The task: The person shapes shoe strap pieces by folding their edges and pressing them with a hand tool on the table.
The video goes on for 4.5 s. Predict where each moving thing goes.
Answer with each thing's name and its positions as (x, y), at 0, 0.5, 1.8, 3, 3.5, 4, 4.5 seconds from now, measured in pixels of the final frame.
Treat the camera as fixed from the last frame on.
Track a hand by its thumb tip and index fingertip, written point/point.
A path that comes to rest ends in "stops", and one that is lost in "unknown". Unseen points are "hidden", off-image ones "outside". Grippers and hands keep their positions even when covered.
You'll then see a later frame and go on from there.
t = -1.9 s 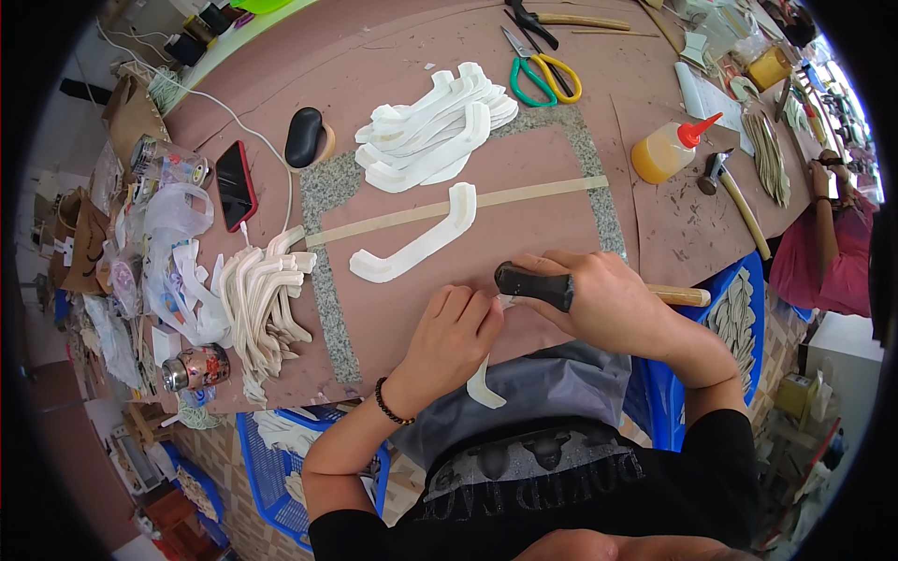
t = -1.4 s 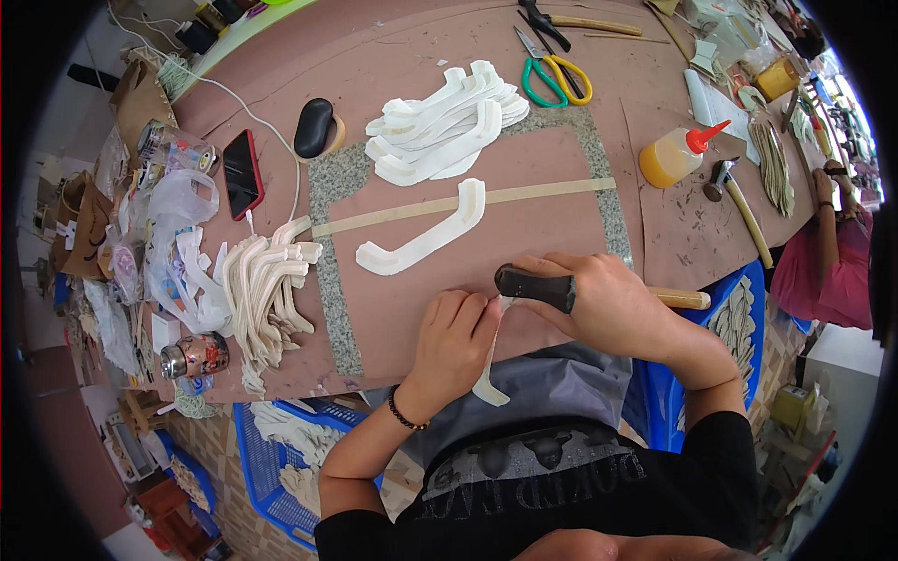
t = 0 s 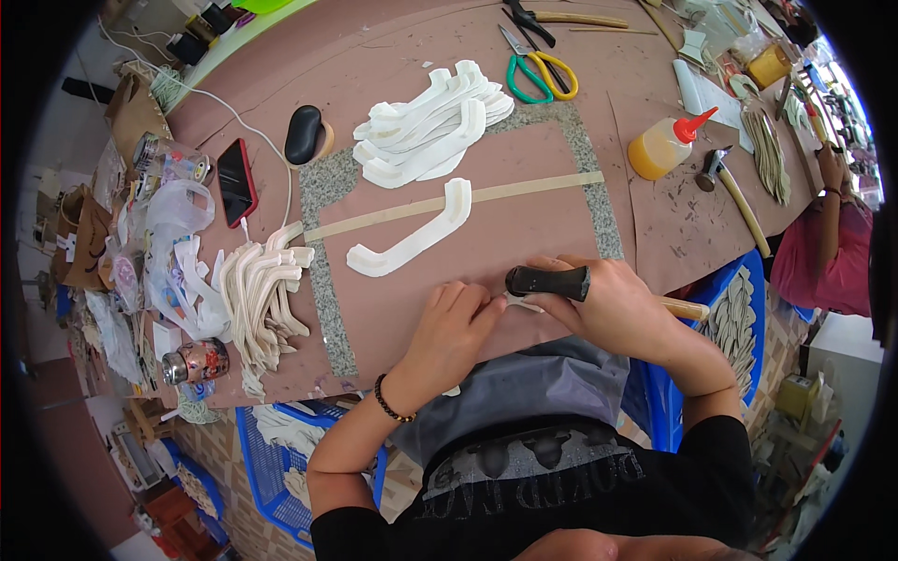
black-headed hammer with wooden handle: (556, 282) (545, 293) (553, 298) (512, 303) (507, 318) (497, 314) (498, 314)
white curved shoe strap piece: (491, 306) (497, 308) (502, 304) (478, 316) (482, 323) (475, 326) (473, 324)
left hand: (491, 322)/(503, 305) (487, 336)/(490, 307) (483, 338)/(493, 303) (463, 346)/(462, 325) (456, 339)/(463, 325) (458, 340)/(452, 326) (457, 351)/(457, 328)
right hand: (539, 304)/(532, 270) (537, 307)/(522, 269) (544, 314)/(526, 270) (517, 321)/(481, 284) (501, 332)/(480, 298) (493, 330)/(475, 302) (488, 332)/(467, 300)

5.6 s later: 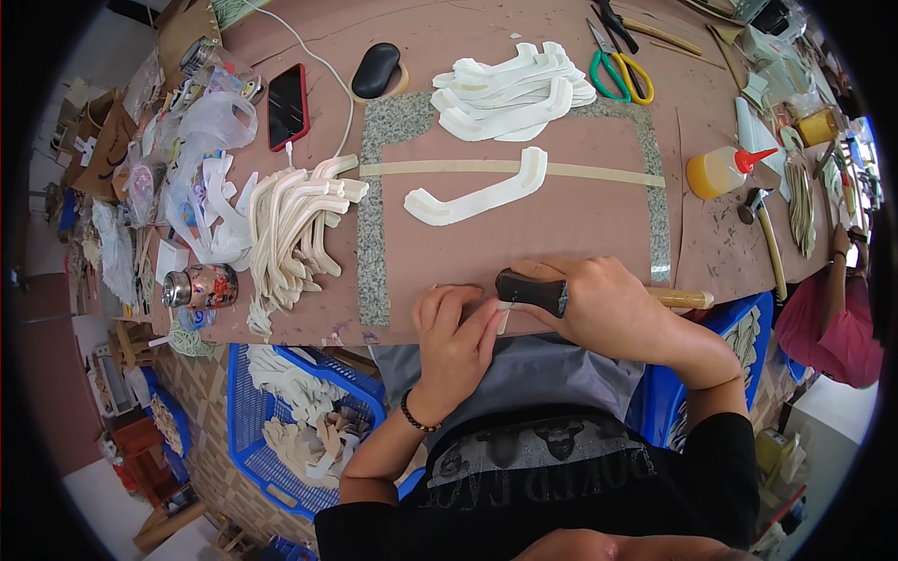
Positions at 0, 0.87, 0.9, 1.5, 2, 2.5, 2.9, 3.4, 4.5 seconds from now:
black-headed hammer with wooden handle: (540, 293) (545, 291) (550, 290) (583, 275) (574, 266) (558, 289) (550, 297) (630, 199) (632, 260)
white curved shoe strap piece: (511, 306) (514, 301) (514, 299) (547, 281) (546, 281) (526, 297) (530, 311) (568, 289) hidden
white curved shoe strap piece: (481, 199) (481, 199) (481, 199) (481, 199) (481, 199) (481, 199) (481, 199) (481, 199) (513, 250)
left hand: (496, 316)/(491, 301) (497, 317)/(494, 305) (497, 313)/(495, 302) (505, 307)/(522, 287) (505, 317)/(514, 289) (524, 337)/(516, 307) (526, 343)/(515, 312) (550, 290)/(546, 270) (555, 257)/(549, 249)
right hand: (529, 306)/(524, 275) (535, 306)/(526, 273) (542, 304)/(531, 271) (568, 288)/(557, 254) (563, 286)/(551, 249) (552, 303)/(540, 259) (533, 316)/(520, 276) (598, 220)/(599, 203) (611, 274)/(611, 245)

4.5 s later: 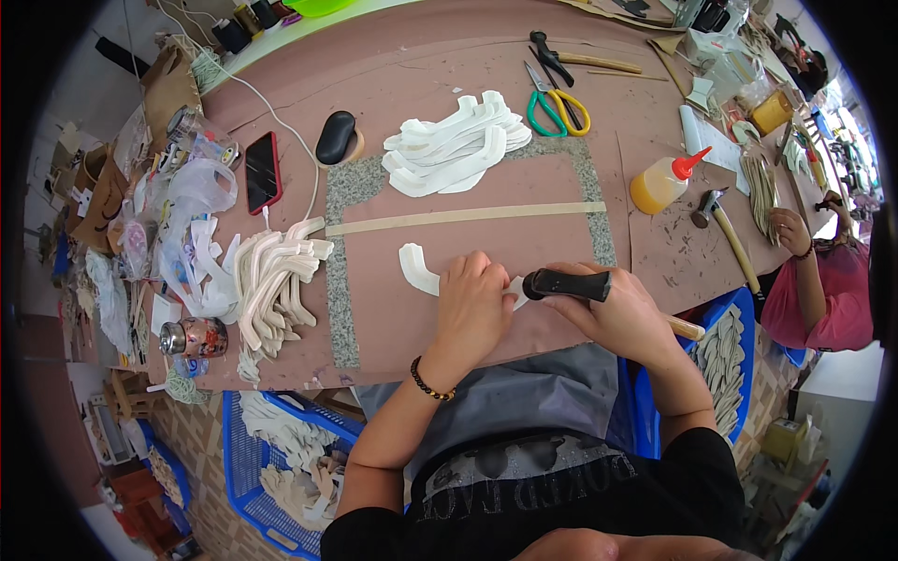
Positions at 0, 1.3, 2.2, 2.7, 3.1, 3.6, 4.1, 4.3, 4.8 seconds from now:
black-headed hammer with wooden handle: (574, 285) (564, 264) (567, 268) (555, 293) (576, 262) (570, 285) (566, 295) (556, 290) (532, 330)
white curved shoe strap piece: (466, 290) (464, 303) (487, 321) (479, 318) (503, 302) (508, 304) (502, 313) stops
left hand: (507, 292)/(500, 286) (499, 321)/(505, 298) (507, 317)/(511, 299) (494, 325)/(502, 306) (518, 309)/(521, 285) (506, 330)/(510, 296) (495, 344)/(495, 315) (488, 347)/(488, 320) (476, 343)/(475, 322)
right hand: (554, 300)/(553, 274) (546, 283)/(544, 251) (550, 285)/(549, 248) (544, 302)/(536, 261) (553, 279)/(551, 237) (548, 291)/(545, 252) (542, 307)/(533, 264) (543, 309)/(531, 268) (536, 344)/(505, 296)

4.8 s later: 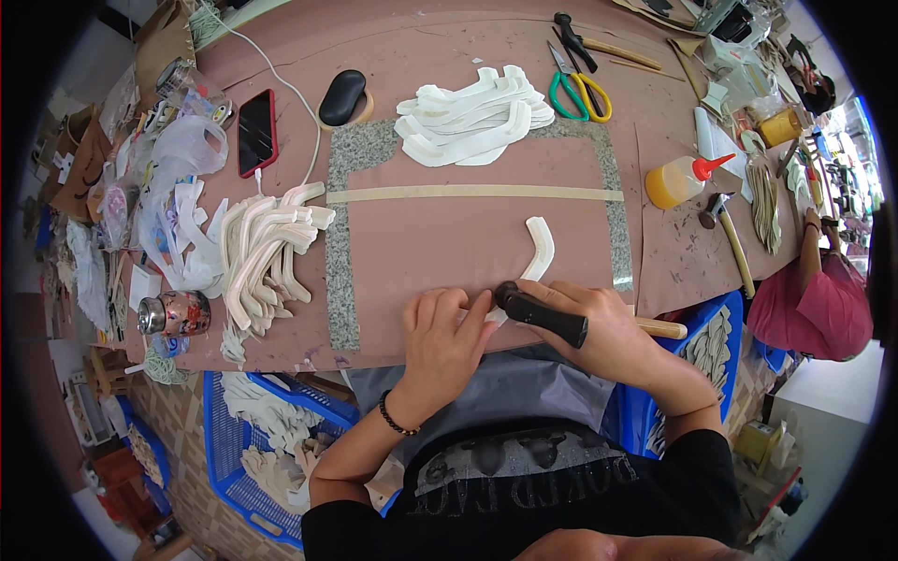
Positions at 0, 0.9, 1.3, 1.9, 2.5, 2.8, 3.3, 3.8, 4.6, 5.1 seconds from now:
black-headed hammer with wooden handle: (547, 317) (561, 286) (561, 314) (549, 324) (527, 328) (529, 313) (506, 305) (579, 318) (576, 282) (560, 274)
white curved shoe strap piece: (511, 299) (514, 284) (514, 283) (515, 277) (514, 280) (513, 275) (512, 270) (475, 324) (470, 331) (472, 332)
left hand: (483, 327)/(485, 304) (485, 334)/(494, 315) (473, 344)/(486, 322) (464, 345)/(468, 328) (461, 351)/(469, 337) (471, 361)/(474, 341) (468, 360)/(471, 339) (495, 293)/(513, 274) (498, 297)/(510, 283) (489, 307)/(505, 283)
right hand: (549, 331)/(523, 280) (561, 310)/(541, 256) (557, 331)/(530, 271) (537, 335)/(513, 286) (515, 345)/(497, 297) (499, 337)/(489, 287) (485, 331)/(476, 296) (553, 341)/(551, 305) (561, 299)/(554, 265) (547, 286)/(543, 253)

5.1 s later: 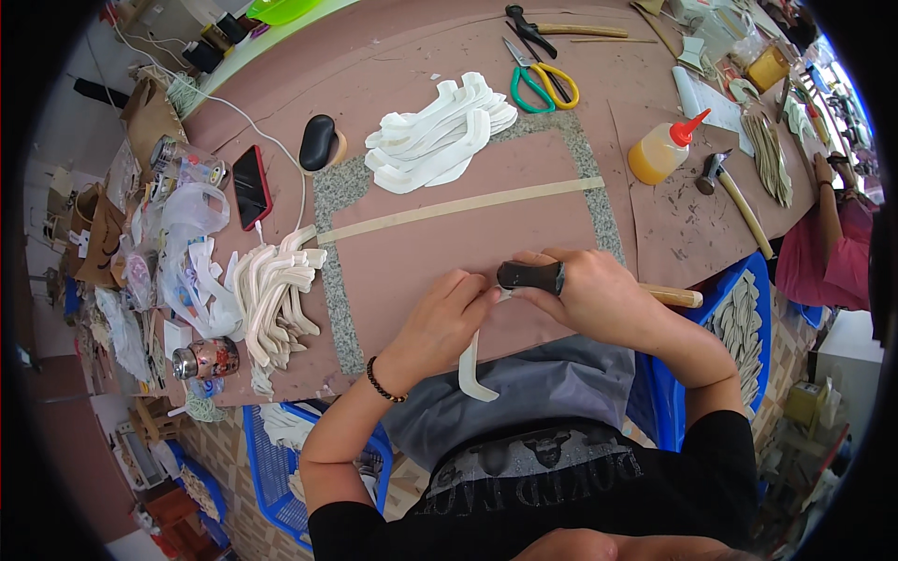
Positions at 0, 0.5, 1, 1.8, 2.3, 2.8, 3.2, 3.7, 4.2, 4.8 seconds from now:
black-headed hammer with wooden handle: (539, 276) (550, 274) (536, 280) (519, 280) (512, 282) (513, 284) (510, 286) (504, 290) (519, 283) (525, 277)
white curved shoe strap piece: (469, 344) (469, 342) (469, 346) (470, 347) (470, 346) (472, 349) (473, 346) (472, 343) (476, 330) (480, 309)
left hand: (483, 317)/(495, 291) (481, 314)/(491, 297) (477, 318)/(485, 302) (472, 324)/(477, 304) (472, 321)/(467, 302) (475, 331)/(477, 308) (477, 327)/(474, 313) (473, 328)/(465, 312) (478, 324)/(477, 312) (475, 336)/(480, 303)
right hand: (525, 291)/(519, 259) (532, 295)/(518, 261) (523, 301)/(509, 268) (504, 297)/(502, 273) (502, 308)/(492, 275) (503, 310)/(489, 275) (501, 310)/(490, 280) (499, 314)/(486, 283) (508, 306)/(497, 276) (524, 293)/(507, 260)

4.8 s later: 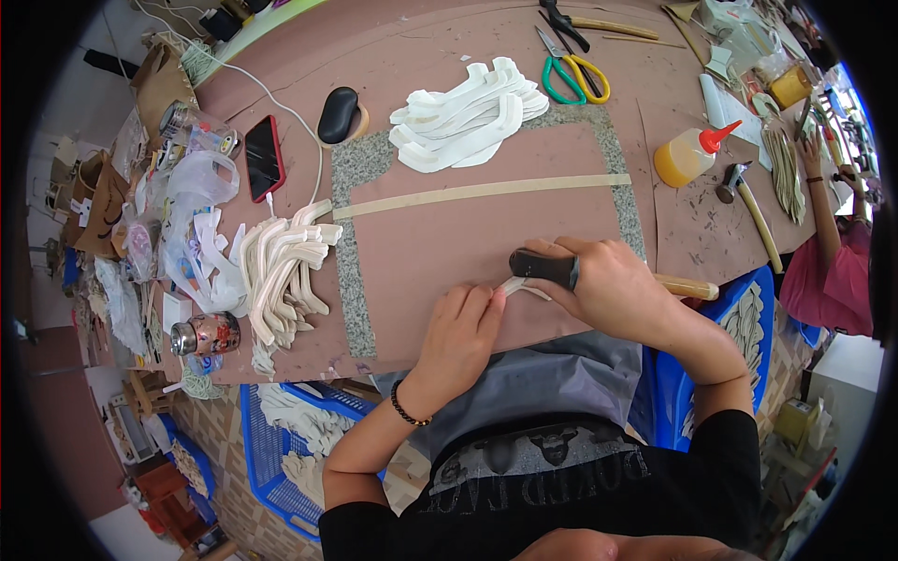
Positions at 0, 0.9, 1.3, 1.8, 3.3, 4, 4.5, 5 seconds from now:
black-headed hammer with wooden handle: (550, 268) (528, 298) (506, 304) (563, 295) (509, 293) (503, 297) (498, 300) (496, 302)
white curved shoe strap piece: (498, 297) (486, 308) (472, 321) (511, 304) (483, 311) stops
left hand: (491, 325)/(499, 292) (462, 346)/(474, 318) (453, 352)/(461, 326) (469, 331)/(487, 307) (463, 326)/(463, 310) (463, 332)/(463, 313) (474, 336)/(471, 317) (473, 336)/(469, 321)
right hand: (548, 284)/(533, 249) (524, 312)/(500, 278) (505, 316)/(477, 282) (547, 312)/(532, 279) (499, 319)/(491, 286) (494, 320)/(485, 284) (490, 321)/(478, 289) (489, 314)/(472, 284)

